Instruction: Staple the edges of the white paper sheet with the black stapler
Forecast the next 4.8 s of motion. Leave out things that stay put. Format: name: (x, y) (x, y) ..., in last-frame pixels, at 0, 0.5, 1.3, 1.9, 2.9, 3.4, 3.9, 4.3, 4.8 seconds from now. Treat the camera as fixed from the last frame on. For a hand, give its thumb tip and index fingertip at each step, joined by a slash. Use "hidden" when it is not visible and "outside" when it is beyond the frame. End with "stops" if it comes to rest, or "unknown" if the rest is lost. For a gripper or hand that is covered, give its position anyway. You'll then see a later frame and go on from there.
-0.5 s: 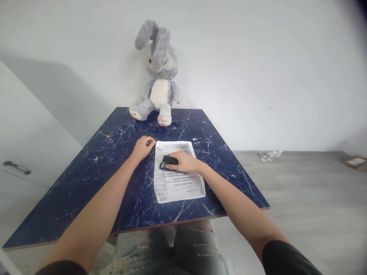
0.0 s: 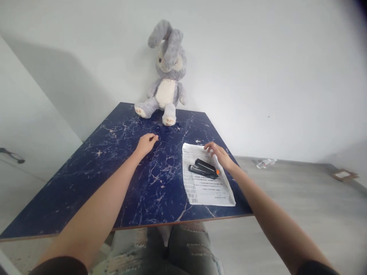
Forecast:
black stapler: (204, 169) (204, 169) (204, 169) (183, 168) (205, 138) (205, 145) (203, 144) (202, 154) (199, 157)
white printed paper sheet: (206, 175) (177, 173) (190, 179) (188, 175) (188, 175) (178, 163) (176, 160) (174, 158) (171, 155)
left hand: (158, 137)/(154, 140) (125, 125)/(121, 134) (167, 147)/(164, 146) (168, 145)/(166, 147) (176, 147)/(174, 143) (164, 136)/(164, 134) (163, 134)/(162, 133) (160, 135)/(160, 132) (153, 134)/(155, 131)
right hand: (210, 147)/(201, 150) (162, 146)/(164, 137) (178, 148)/(177, 142) (178, 170)/(176, 164) (211, 133)/(210, 126) (204, 141)/(201, 134) (200, 146)/(197, 140) (194, 156)/(194, 155) (190, 161)/(191, 159)

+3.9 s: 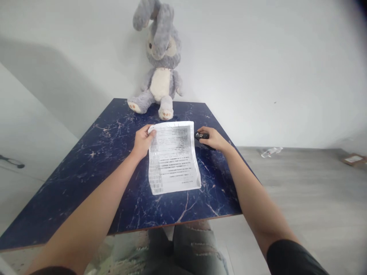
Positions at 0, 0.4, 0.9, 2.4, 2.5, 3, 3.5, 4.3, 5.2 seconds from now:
black stapler: (204, 137) (202, 148) (199, 152) (202, 153) (204, 153) (200, 152) (198, 156) (197, 158) (197, 154)
white printed paper sheet: (174, 157) (172, 155) (169, 152) (163, 157) (162, 162) (155, 165) (156, 160) stops
left hand: (158, 130)/(157, 128) (155, 131)/(155, 128) (148, 130)/(150, 127) (169, 153)/(173, 147) (172, 158)/(177, 149) (182, 164)/(182, 149) (191, 169)/(188, 148) stops
right hand: (200, 140)/(197, 134) (193, 152)/(193, 150) (189, 158)/(190, 155) (186, 140)/(197, 151) (187, 139)/(199, 150) (188, 138)/(198, 150) (181, 142)/(189, 154) (182, 145)/(185, 152) (182, 149)/(186, 153)

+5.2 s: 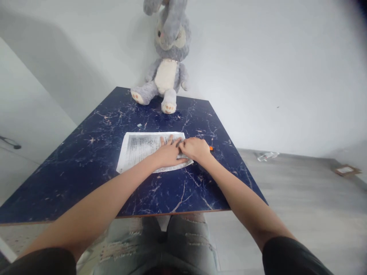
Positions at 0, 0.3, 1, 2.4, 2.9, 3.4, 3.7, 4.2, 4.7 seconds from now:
black stapler: (196, 150) (195, 149) (202, 148) (182, 133) (185, 141) stops
left hand: (189, 161)/(186, 145) (188, 161)/(186, 143) (185, 160)/(188, 158) (167, 127)/(169, 130) (175, 130)/(178, 137) (176, 133)/(174, 141) (137, 122)/(138, 119) (145, 122)/(148, 119) (174, 138)/(177, 135)
right hand: (182, 144)/(186, 148) (182, 140)/(185, 146) (212, 146)/(204, 142) (188, 135)/(178, 133) (185, 143)/(184, 133) (187, 135)/(185, 133) (206, 131)/(205, 130) (199, 132)/(200, 129) (186, 144)/(183, 136)

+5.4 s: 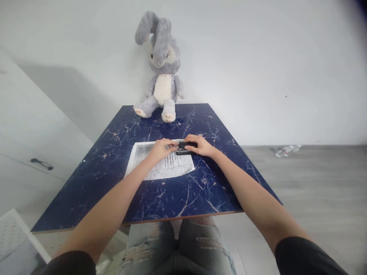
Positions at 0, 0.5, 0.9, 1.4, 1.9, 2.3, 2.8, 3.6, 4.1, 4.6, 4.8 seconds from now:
left hand: (177, 149)/(177, 146) (178, 151)/(176, 150) (176, 152)/(176, 150) (177, 151)/(175, 147) (176, 150)/(175, 148) (169, 138)/(168, 138) (174, 150)/(177, 149) (174, 151)/(176, 151) stops

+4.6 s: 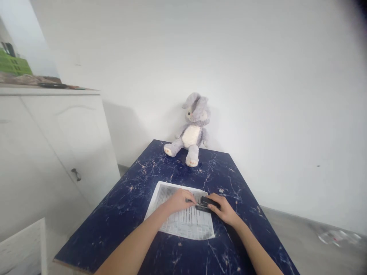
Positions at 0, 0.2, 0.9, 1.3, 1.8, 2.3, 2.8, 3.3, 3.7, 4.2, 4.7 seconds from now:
black stapler: (209, 205) (208, 204) (207, 203) (206, 204) (227, 192) (251, 189) (221, 193) (216, 201) (216, 203) (216, 206) (213, 205)
white printed paper sheet: (180, 210) (180, 210) (180, 210) (180, 210) (180, 210) (180, 210) (180, 210) (180, 210) (178, 206) (175, 202) (176, 202)
left hand: (195, 204)/(198, 205) (195, 205)/(198, 206) (196, 202)/(200, 199) (200, 209)/(200, 199) (189, 192)/(192, 188) (191, 191)/(193, 191) (184, 189)/(193, 189) (189, 192)/(193, 189) (202, 215)/(206, 201) (201, 214)/(207, 202) (201, 216)/(211, 203)
right hand: (207, 204)/(203, 200) (208, 204)/(204, 200) (207, 204)/(204, 200) (205, 204)/(202, 200) (227, 187)/(226, 185) (261, 192)/(257, 185) (224, 190)/(221, 186) (216, 199)/(212, 196) (212, 203)/(211, 202) (212, 207)/(211, 206) (208, 197)/(212, 207)

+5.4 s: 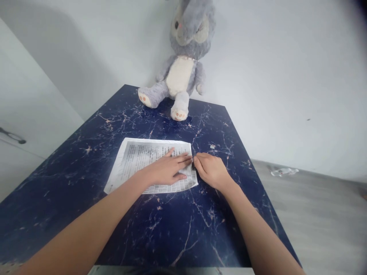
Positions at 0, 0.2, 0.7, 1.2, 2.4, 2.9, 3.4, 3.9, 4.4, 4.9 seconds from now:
black stapler: (200, 165) hidden hidden hidden (223, 174) stops
white printed paper sheet: (153, 165) (153, 165) (153, 166) (152, 166) (151, 166) (151, 166) (151, 166) (151, 166) (157, 167) (161, 170)
left hand: (186, 177)/(197, 163) (187, 177)/(197, 164) (186, 178)/(196, 163) (187, 179)/(192, 158) (185, 177)/(190, 178) (185, 176)/(191, 176) (185, 177)/(191, 176) (185, 175)/(190, 161) (186, 180)/(193, 168) (181, 162)/(183, 165)
right hand: (194, 158)/(197, 167) (193, 159)/(194, 166) (193, 158)/(194, 166) (190, 161)/(191, 162) (225, 148)/(227, 155) (217, 151)/(213, 145) (214, 151)/(210, 148) (223, 150)/(216, 149) (209, 157)/(211, 159) (190, 161)/(186, 158)

